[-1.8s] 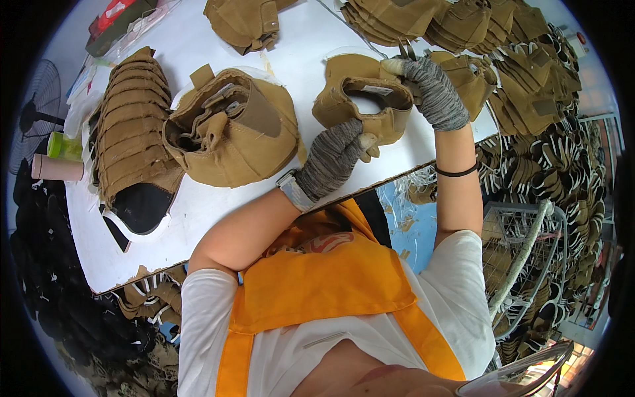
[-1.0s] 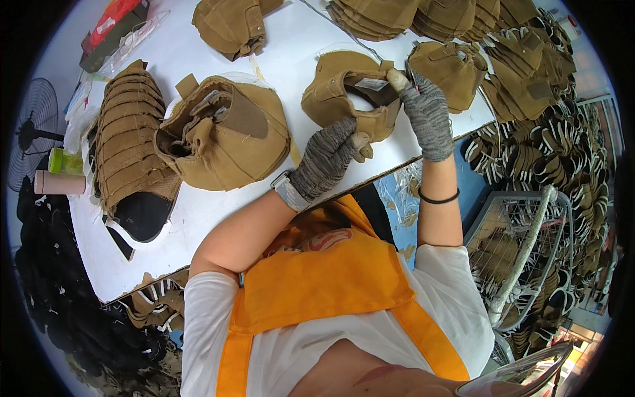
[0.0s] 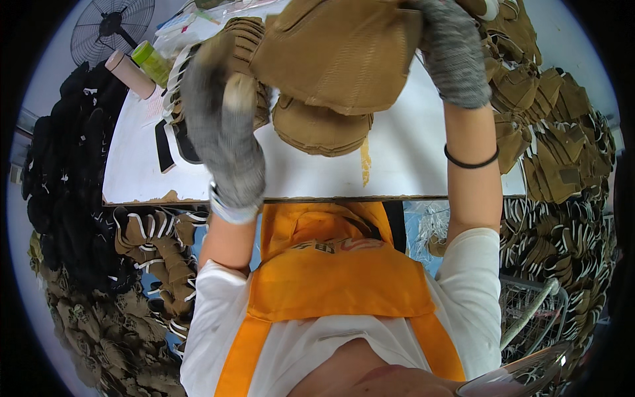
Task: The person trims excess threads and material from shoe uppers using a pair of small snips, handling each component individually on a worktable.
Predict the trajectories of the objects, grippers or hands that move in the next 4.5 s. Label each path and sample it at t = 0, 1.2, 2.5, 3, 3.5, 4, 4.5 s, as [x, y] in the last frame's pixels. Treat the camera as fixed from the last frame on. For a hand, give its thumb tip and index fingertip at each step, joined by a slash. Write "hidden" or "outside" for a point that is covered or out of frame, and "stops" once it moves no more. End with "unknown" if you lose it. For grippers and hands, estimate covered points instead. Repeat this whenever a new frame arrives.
brown suede shoe upper: [337, 52] [327, 95] stops
brown suede shoe upper: [353, 27] [353, 27] [406, 38] [461, 120] [461, 121] [454, 115] [449, 118]
small metal thread snips: hidden hidden hidden [519, 125] [492, 164] [492, 169] [491, 173]
left hand: [267, 83]/[241, 45] [333, 117]/[309, 50] [319, 106]/[292, 65] [442, 139]/[431, 107] [463, 143]/[460, 132] [445, 127]/[449, 119] [445, 141]/[446, 125]
right hand: [409, 2]/outside [349, 59]/[344, 54] [440, 43]/[439, 43] [498, 128]/[498, 113] [484, 149]/[492, 145] [497, 181]/[502, 177] [481, 160]/[487, 154]

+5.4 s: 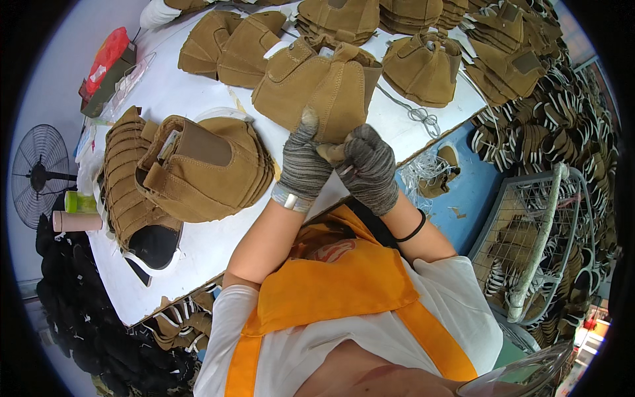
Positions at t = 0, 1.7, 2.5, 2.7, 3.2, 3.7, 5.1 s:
brown suede shoe upper: [317, 89] [349, 103] [352, 111] [347, 107] [339, 103] [362, 89] [183, 174]
left hand: [306, 111]/[334, 99] [321, 129]/[337, 99] [298, 120]/[329, 106] [295, 118]/[320, 98] [289, 116]/[326, 96] [290, 121]/[300, 91] [140, 192]/[120, 167]
right hand: [334, 150]/[335, 147] [445, 114]/[426, 101] [428, 117]/[407, 107] [407, 124]/[403, 105] [406, 156]/[402, 143] [425, 99]/[405, 77] [254, 106]/[263, 104]

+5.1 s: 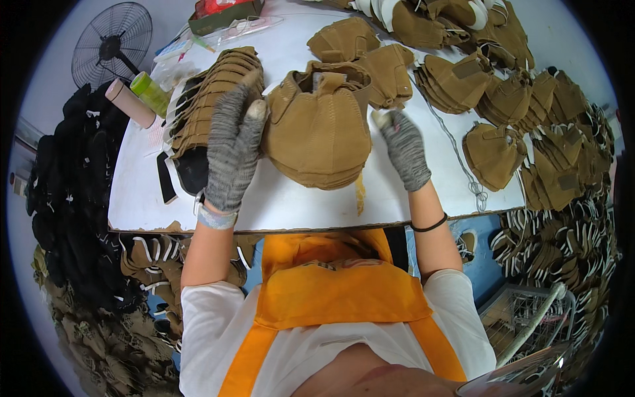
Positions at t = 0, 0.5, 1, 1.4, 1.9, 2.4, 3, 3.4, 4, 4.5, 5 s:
brown suede shoe upper: [317, 124] [331, 132] [322, 110] [337, 123] stops
brown suede shoe upper: [387, 74] [387, 74] [378, 75] [429, 82] [455, 167] [437, 136] [438, 141] [420, 158] [420, 155] [424, 150] [430, 146]
small metal thread snips: hidden hidden hidden hidden [498, 185] [491, 186] [464, 185] [459, 187] [451, 191] [445, 194] [448, 187]
left hand: [272, 109]/[259, 79] [331, 128]/[308, 87] [313, 100]/[281, 65] [366, 147]/[335, 88] [446, 144]/[450, 142] [429, 166]/[427, 137] [415, 144]/[416, 143] [413, 201]/[415, 214] [435, 198]/[435, 187] [431, 185]/[430, 182] [437, 194]/[435, 184]
right hand: [381, 114]/[383, 117] [325, 100]/[331, 84] [397, 97]/[405, 97] [470, 98]/[473, 95] [495, 172]/[499, 159] [484, 176]/[470, 187] [456, 182]/[448, 174] [444, 184]/[434, 183] [439, 195]/[434, 191] [444, 198]/[443, 200] [450, 196]/[446, 187]

